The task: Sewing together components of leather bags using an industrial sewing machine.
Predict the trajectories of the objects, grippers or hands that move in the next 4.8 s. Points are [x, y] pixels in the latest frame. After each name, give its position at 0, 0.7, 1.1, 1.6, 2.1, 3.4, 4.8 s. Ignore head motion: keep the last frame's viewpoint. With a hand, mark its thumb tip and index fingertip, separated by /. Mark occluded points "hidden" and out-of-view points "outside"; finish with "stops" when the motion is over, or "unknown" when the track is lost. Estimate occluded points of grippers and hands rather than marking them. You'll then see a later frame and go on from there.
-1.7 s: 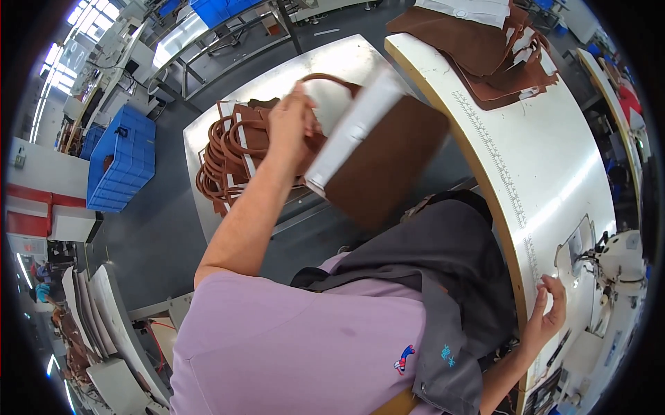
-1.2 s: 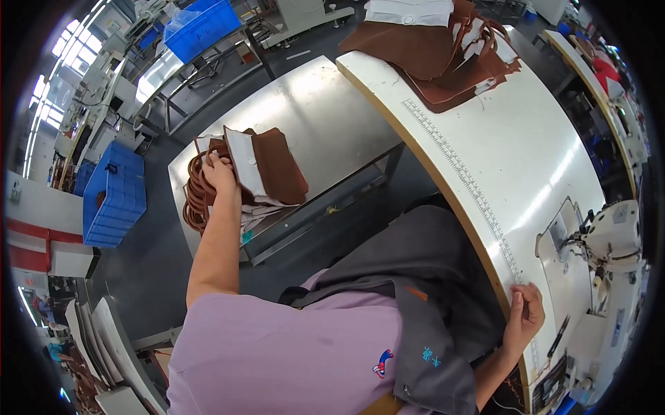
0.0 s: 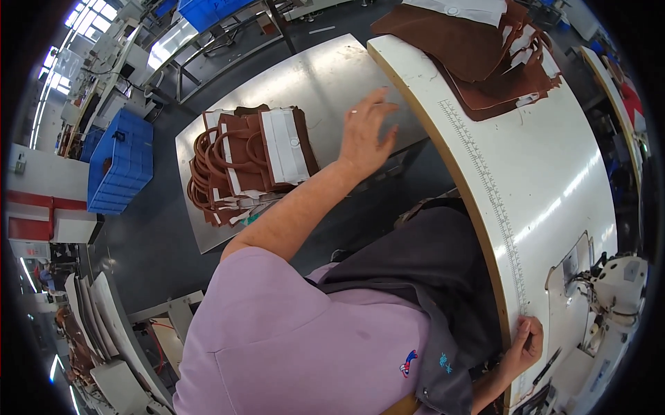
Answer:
brown leather bag with white lining and flap: [274, 147] [315, 130] [274, 135] [278, 144] [280, 143] [262, 143] [268, 144]
left hand: [393, 128]/[395, 111] [316, 90]/[310, 90] [247, 104]/[243, 105] [267, 95]/[262, 87] [262, 142]/[252, 131] [232, 126]/[235, 119] [243, 129]/[242, 122]

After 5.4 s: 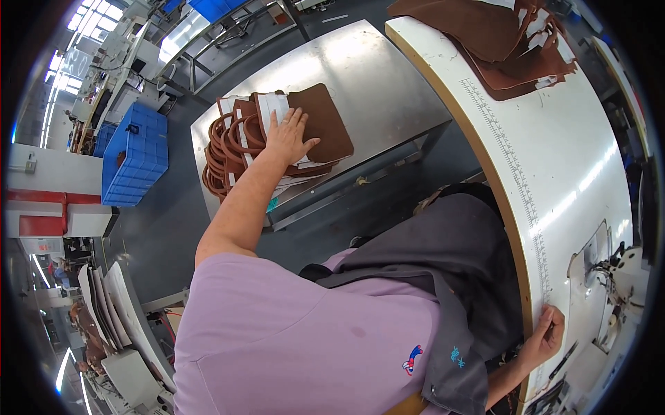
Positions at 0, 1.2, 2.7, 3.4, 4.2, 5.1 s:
brown leather bag with white lining and gold clasp: [470, 12] [470, 12] outside outside [499, 160] [519, 285]
left hand: [314, 142]/[300, 114] [528, 23]/outside [537, 50]/[502, 4] [496, 16]/[484, 14] [459, 71]/[483, 83] [518, 224]/[525, 220]
right hand: [549, 312]/[544, 311] [543, 304]/[539, 305] [527, 85]/[555, 53] [515, 81]/[530, 53] [545, 184]/[530, 161] [527, 354]/[531, 331]

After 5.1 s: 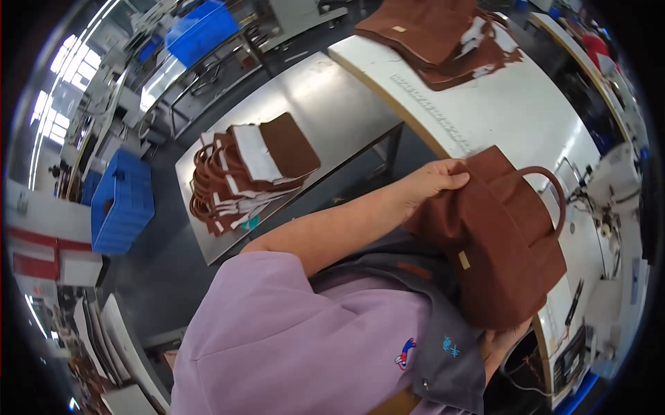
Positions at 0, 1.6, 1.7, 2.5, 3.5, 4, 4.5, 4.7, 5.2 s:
brown leather bag with white lining and gold clasp: [497, 239] [497, 204] [499, 204] [508, 200] [458, 233] stops
left hand: [468, 176]/[477, 173] [451, 262]/[475, 248] [460, 257]/[481, 247] [500, 149]/[508, 149] [480, 231]/[490, 192] [480, 235]/[475, 191] [472, 208]/[474, 198] [461, 204]/[463, 196] [461, 210]/[460, 203]
right hand: [533, 306]/[530, 286] [538, 230]/[533, 222] [534, 225]/[529, 218] [530, 230]/[522, 242] [469, 221]/[481, 212] [468, 223]/[481, 215] [480, 218]/[482, 213] [476, 214]/[478, 212] [477, 227]/[480, 230]

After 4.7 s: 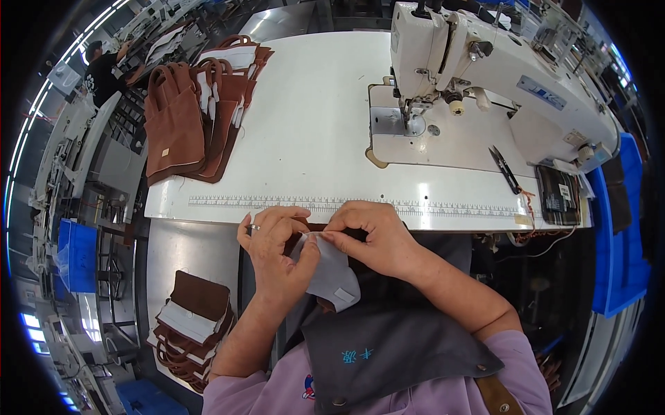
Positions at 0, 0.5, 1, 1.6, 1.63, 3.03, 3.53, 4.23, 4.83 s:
brown leather bag with white lining and gold clasp: [335, 266] [336, 261] [338, 266] [341, 266] [341, 267] [341, 270] [324, 268] [297, 269] [306, 268]
left hand: [312, 242]/[306, 237] [317, 246]/[311, 243] [321, 252]/[314, 251] [328, 256]/[323, 253] [327, 256]/[323, 253] [324, 260]/[320, 254] [307, 246]/[298, 241] [263, 243]/[254, 233] [277, 237]/[273, 235]
right hand: [331, 237]/[331, 233] [342, 243]/[349, 241] [349, 248]/[354, 246] [357, 254]/[362, 249] [357, 254]/[362, 249] [349, 257]/[355, 251] [322, 248]/[326, 244] [286, 241]/[290, 231] [308, 249]/[304, 237]

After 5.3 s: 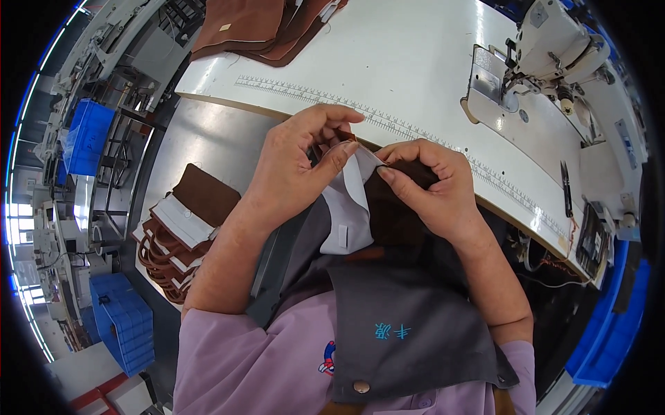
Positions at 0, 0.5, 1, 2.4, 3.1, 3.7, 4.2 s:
brown leather bag with white lining and gold clasp: [366, 197] [371, 200] [376, 193] [430, 155] [440, 128] [444, 106] [441, 105]
left hand: [351, 146]/[349, 139] [350, 155]/[353, 148] [356, 140]/[357, 135] [476, 135]/[474, 124] [474, 117]/[495, 101] [475, 98]/[494, 87] [474, 98]/[491, 85]
right hand: [386, 174]/[383, 162] [391, 183]/[388, 169] [398, 176]/[408, 167] [478, 176]/[481, 153] [487, 148]/[493, 125] [488, 129]/[494, 110] [489, 126]/[494, 107]

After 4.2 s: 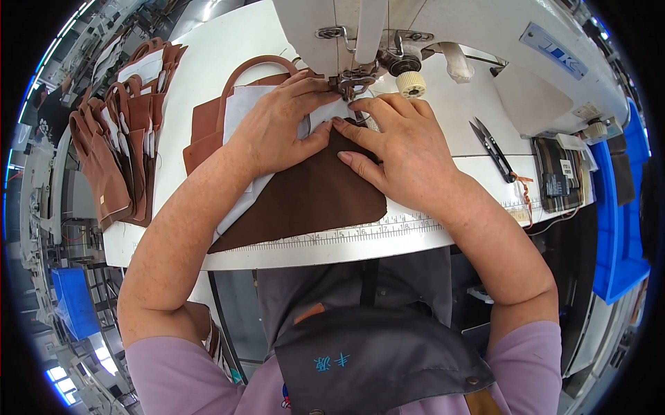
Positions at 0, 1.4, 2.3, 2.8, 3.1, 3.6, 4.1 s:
brown leather bag with white lining and gold clasp: [285, 168] [283, 156] [277, 135] [274, 119] [278, 115] [273, 115] [284, 72]
left hand: [322, 125]/[335, 94] [324, 115]/[335, 88] [339, 143]/[340, 118] [332, 133]/[336, 107] [345, 181]/[349, 136] [313, 145]/[338, 132] [300, 113]/[336, 99]
right hand: [348, 154]/[345, 124] [359, 150]/[358, 123] [360, 141]/[362, 112] [356, 130]/[362, 103] [365, 125]/[365, 103] [377, 118]/[370, 103] [374, 116]/[364, 98]

